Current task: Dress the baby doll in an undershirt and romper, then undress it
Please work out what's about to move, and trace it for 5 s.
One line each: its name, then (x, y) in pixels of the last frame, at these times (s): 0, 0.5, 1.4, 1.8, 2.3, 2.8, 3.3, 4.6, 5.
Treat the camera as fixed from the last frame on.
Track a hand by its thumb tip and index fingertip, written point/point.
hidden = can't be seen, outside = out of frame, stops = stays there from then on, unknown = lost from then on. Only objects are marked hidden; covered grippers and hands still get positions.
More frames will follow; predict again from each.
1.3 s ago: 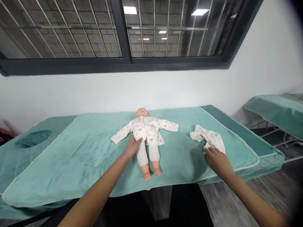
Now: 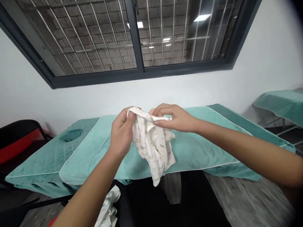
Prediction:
white patterned baby pants: (152, 140) (165, 144) (167, 146) (168, 160) (169, 161) (169, 151) (171, 149) (167, 142) (162, 137)
left hand: (136, 112)/(140, 110) (162, 134)/(160, 129) (162, 137)/(162, 135) (168, 153)/(169, 151) (170, 148)/(170, 146) (168, 135)/(167, 136) (166, 142)/(166, 139) (160, 130)/(160, 131) (157, 124)/(156, 127)
right hand: (156, 125)/(163, 125) (159, 119)/(164, 123) (173, 149)/(167, 152) (173, 153)/(168, 155) (173, 147)/(171, 147) (172, 135)/(170, 135) (173, 135)/(170, 134) (171, 131)/(168, 128) (159, 126)/(161, 127)

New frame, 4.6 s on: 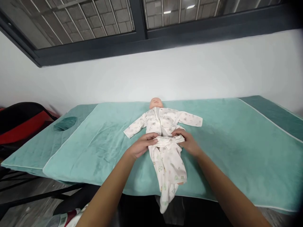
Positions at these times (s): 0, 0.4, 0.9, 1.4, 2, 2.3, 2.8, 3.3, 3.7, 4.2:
white patterned baby pants: (168, 164) (163, 157) (161, 160) (161, 164) (161, 163) (160, 162) (162, 171) (162, 179) (158, 171) (154, 169)
left hand: (159, 140)/(160, 139) (156, 128)/(155, 132) (153, 129)/(156, 131) (155, 133)/(158, 134) (158, 139)/(159, 137) (160, 146)/(162, 142) (154, 160)/(151, 153) (149, 183)/(150, 176) (141, 150)/(140, 155) (153, 140)/(149, 132)
right hand: (178, 141)/(173, 135) (160, 132)/(164, 133) (165, 142)/(164, 146) (161, 140)/(159, 141) (161, 144)/(155, 139) (162, 141)/(155, 141) (160, 160)/(159, 156) (162, 168)/(155, 162) (164, 151)/(155, 150) (167, 131)/(166, 131)

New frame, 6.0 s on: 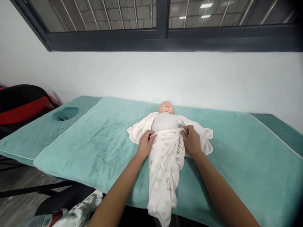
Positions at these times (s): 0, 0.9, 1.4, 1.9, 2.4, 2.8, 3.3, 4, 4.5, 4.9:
white patterned baby pants: (165, 169) (163, 161) (165, 162) (164, 159) (163, 158) (163, 160) (163, 160) (162, 155) (166, 154) (165, 153)
left hand: (155, 135)/(154, 136) (154, 122)/(153, 124) (152, 133)/(152, 134) (152, 137)/(152, 134) (153, 135)/(150, 134) (150, 135)/(149, 132) (149, 127)/(151, 126) (152, 117)/(151, 118) (150, 132)/(153, 131) (152, 132)/(156, 128)
right hand: (182, 133)/(183, 131) (173, 121)/(173, 123) (178, 127)/(179, 131) (178, 135)/(178, 132) (177, 132)/(179, 131) (177, 129)/(182, 129) (178, 125)/(177, 125) (166, 114)/(169, 115) (175, 126)/(175, 127) (176, 128)/(177, 127)

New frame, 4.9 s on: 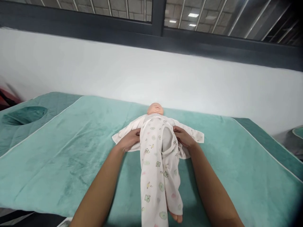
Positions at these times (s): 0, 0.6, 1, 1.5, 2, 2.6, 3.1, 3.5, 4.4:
left hand: (145, 140)/(148, 135) (147, 133)/(143, 132) (143, 133)/(144, 129) (144, 124)/(147, 122) (146, 119)/(142, 121) (142, 128)/(145, 126) (144, 137)/(149, 131) (149, 137)/(152, 132) (150, 132)/(152, 127)
right hand: (171, 134)/(172, 133) (171, 129)/(172, 126) (172, 129)/(171, 127) (172, 127)/(171, 129) (164, 116)/(164, 117) (170, 130)/(168, 131) (168, 132)/(165, 129) (167, 130)/(166, 128) (166, 132)/(162, 130)

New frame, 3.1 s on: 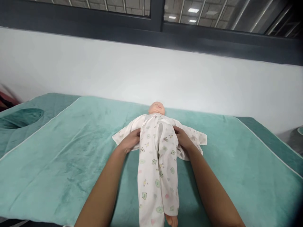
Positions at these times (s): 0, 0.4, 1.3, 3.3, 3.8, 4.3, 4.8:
left hand: (145, 140)/(150, 133) (149, 140)/(153, 134) (151, 135)/(153, 129) unknown
right hand: (170, 135)/(166, 131) (169, 132)/(167, 130) (168, 134)/(164, 132) (166, 136)/(164, 134) (166, 136)/(162, 135) (167, 133)/(163, 128) (171, 149)/(166, 146)

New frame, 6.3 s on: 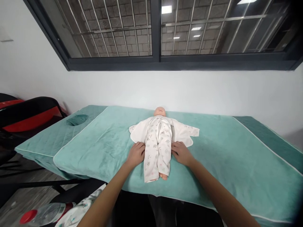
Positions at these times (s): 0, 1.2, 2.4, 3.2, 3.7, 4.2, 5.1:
white patterned baby pants: (158, 146) (159, 150) (160, 157) stops
white patterned baby shirt: (174, 129) (174, 129) (173, 129) (163, 129) (161, 129) (160, 136) (160, 136)
left hand: (145, 149)/(147, 150) (150, 180)/(152, 174) (135, 132)/(135, 133) (137, 131)/(135, 130) (159, 136)/(161, 135) (156, 115)/(156, 117) (158, 111)/(159, 113)
right hand: (173, 150)/(170, 152) (176, 193)/(175, 195) (180, 124)/(182, 123) (170, 131)/(173, 138) (174, 130)/(175, 136) (160, 116)/(164, 120) (162, 112)/(162, 116)

